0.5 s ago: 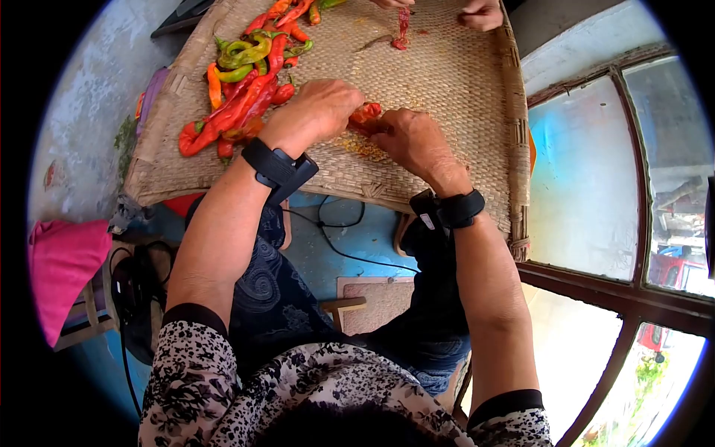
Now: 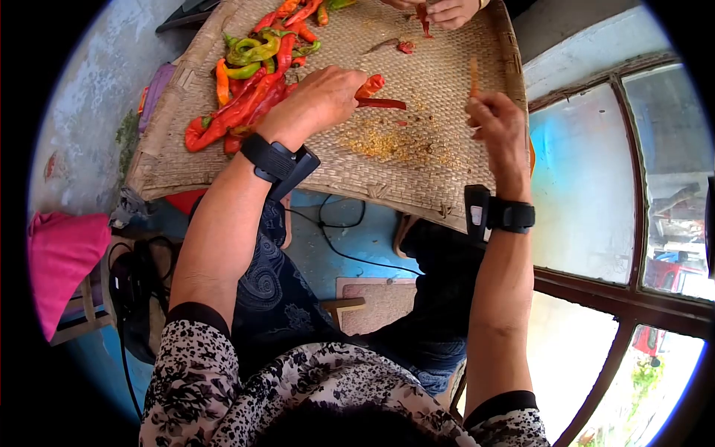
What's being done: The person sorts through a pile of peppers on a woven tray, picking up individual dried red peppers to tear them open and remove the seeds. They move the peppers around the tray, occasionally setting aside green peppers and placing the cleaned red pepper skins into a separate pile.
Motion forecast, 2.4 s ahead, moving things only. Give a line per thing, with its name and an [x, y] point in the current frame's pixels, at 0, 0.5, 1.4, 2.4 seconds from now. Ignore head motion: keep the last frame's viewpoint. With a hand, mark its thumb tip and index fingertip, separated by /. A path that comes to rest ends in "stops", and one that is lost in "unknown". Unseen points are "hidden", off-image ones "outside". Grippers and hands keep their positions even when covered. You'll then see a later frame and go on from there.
torn red pepper: [370, 92] [398, 104] [398, 99] [397, 109]
left hand: [349, 99]/[352, 82] [392, 112]/[383, 99] [401, 99]/[384, 95] [397, 106]/[406, 98]
right hand: [470, 98]/[469, 99] [459, 112]/[471, 92] [531, 120]/[541, 113] [556, 131]/[567, 133]

